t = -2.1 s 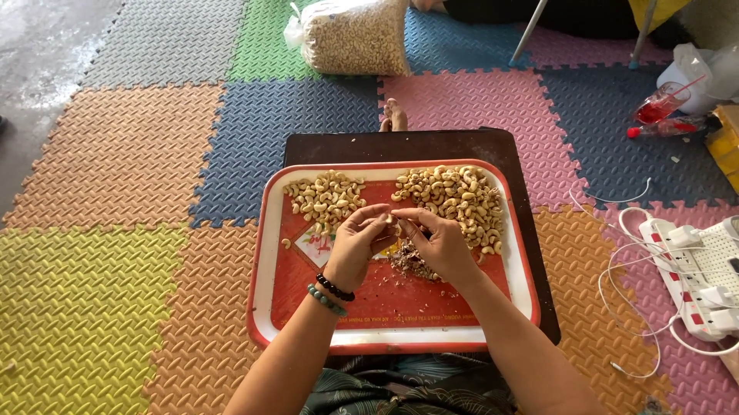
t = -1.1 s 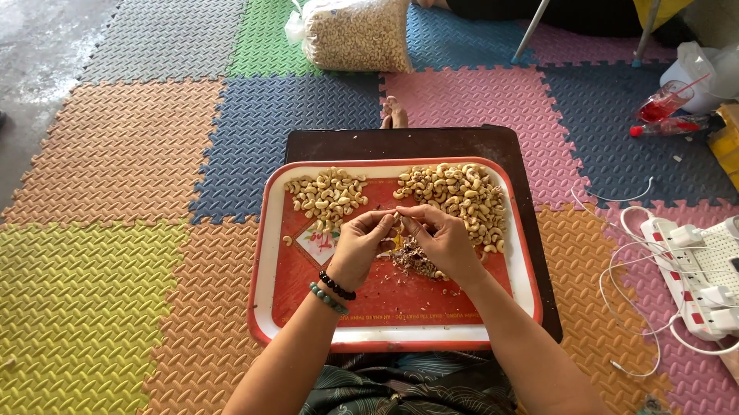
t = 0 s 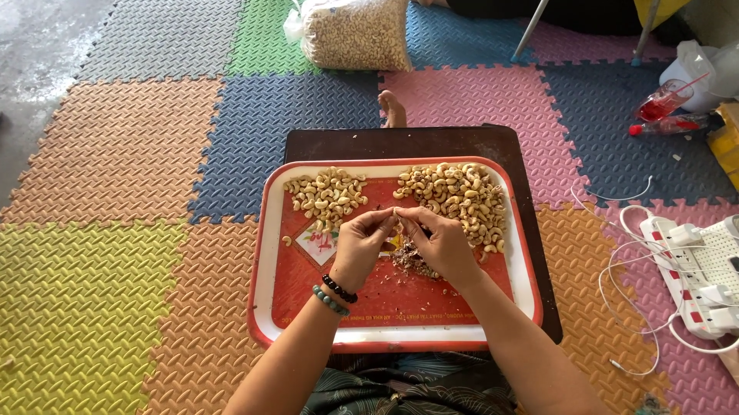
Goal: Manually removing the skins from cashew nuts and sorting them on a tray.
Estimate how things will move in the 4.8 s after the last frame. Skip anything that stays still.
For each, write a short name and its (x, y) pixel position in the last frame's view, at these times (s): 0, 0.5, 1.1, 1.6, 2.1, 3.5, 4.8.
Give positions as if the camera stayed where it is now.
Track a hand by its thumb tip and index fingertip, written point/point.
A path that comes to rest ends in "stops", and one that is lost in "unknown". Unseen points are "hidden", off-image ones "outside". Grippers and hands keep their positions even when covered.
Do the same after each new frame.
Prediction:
small black-handled peeling knife: hidden hidden (450, 242) (416, 215) (418, 212) (430, 210) (423, 216)
right hand: (400, 219)/(393, 210) (412, 215)/(402, 205) (442, 254)/(428, 218) (394, 227)/(398, 179) (400, 220)/(395, 175) (399, 222)/(416, 168) (398, 220)/(409, 172)

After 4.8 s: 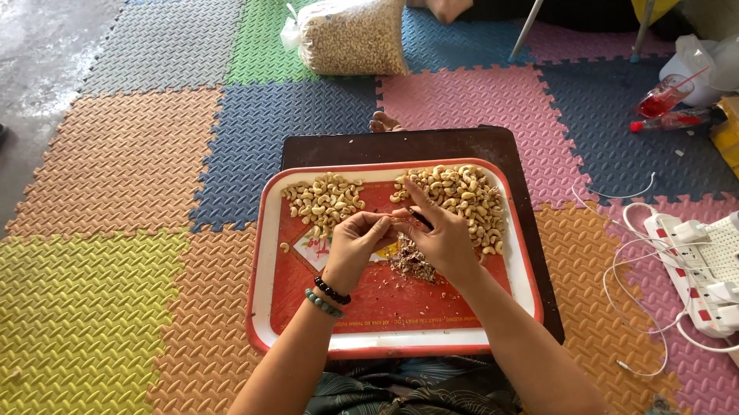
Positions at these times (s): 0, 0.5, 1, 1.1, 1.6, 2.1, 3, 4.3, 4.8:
small black-handled peeling knife: (420, 219) (425, 217) (419, 217) (421, 216) (431, 214) (428, 213) (452, 242) (418, 218) (413, 217)
left hand: (384, 220)/(387, 219) (385, 221)/(390, 221) (384, 219)/(386, 216) (390, 223)/(390, 213) (382, 217)/(387, 213) (387, 221)/(390, 214) (366, 212)/(372, 197) (361, 229)/(379, 196) (383, 228)/(385, 213)
right hand: (396, 224)/(406, 176) (395, 224)/(404, 179) (392, 226)/(402, 179) (396, 222)/(406, 176) (404, 211)/(422, 170) (403, 205)/(418, 172) (449, 264)/(433, 226) (402, 230)/(400, 189) (404, 224)/(403, 181)

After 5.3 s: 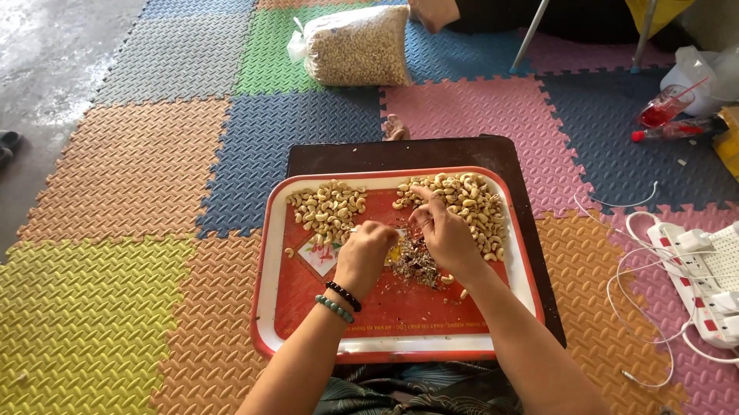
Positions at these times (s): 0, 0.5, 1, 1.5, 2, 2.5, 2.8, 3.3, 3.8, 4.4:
left hand: (394, 241)/(395, 235) (385, 223)/(386, 211) (391, 227)/(389, 216) (390, 226)/(389, 216) (388, 223)/(387, 215) (388, 223)/(387, 216) (387, 222)/(388, 217) (385, 221)/(391, 218) (387, 222)/(387, 212) (390, 224)/(386, 213)
right hand: (414, 212)/(413, 188) (395, 225)/(387, 210) stops

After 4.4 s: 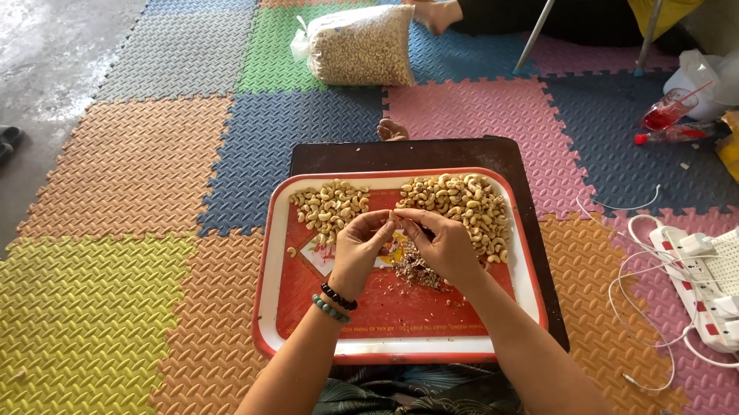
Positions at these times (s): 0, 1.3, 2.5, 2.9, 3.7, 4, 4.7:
left hand: (393, 224)/(388, 213) (381, 225)/(380, 211) (384, 223)/(385, 209) (386, 226)/(388, 215) (380, 218)/(390, 218) stops
right hand: (402, 223)/(395, 211) (398, 210)/(390, 190) (395, 228)/(388, 213) (392, 230)/(388, 218) (397, 224)/(389, 214) (412, 214)/(403, 200) (413, 211)/(404, 189)

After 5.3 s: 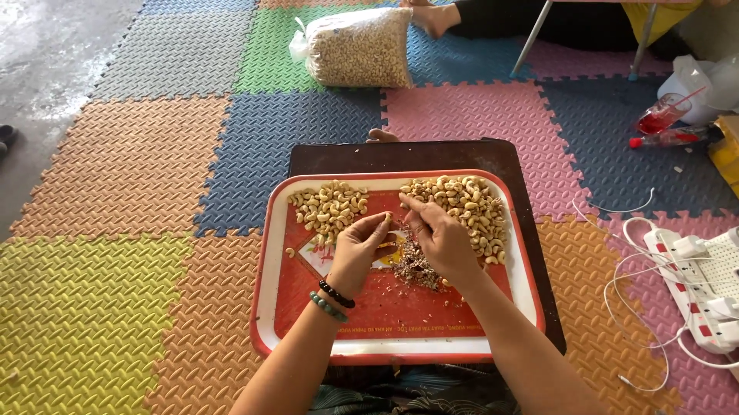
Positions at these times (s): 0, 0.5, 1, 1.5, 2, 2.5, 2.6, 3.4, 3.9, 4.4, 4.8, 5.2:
right hand: (406, 216)/(401, 198) (394, 226)/(387, 213) (393, 227)/(387, 218) (396, 225)/(389, 218) (395, 228)/(389, 217) (398, 224)/(390, 215) (396, 221)/(388, 213) (396, 228)/(388, 216) (396, 227)/(388, 217) (399, 226)/(389, 218) (398, 223)/(389, 214) (397, 222)/(390, 210)

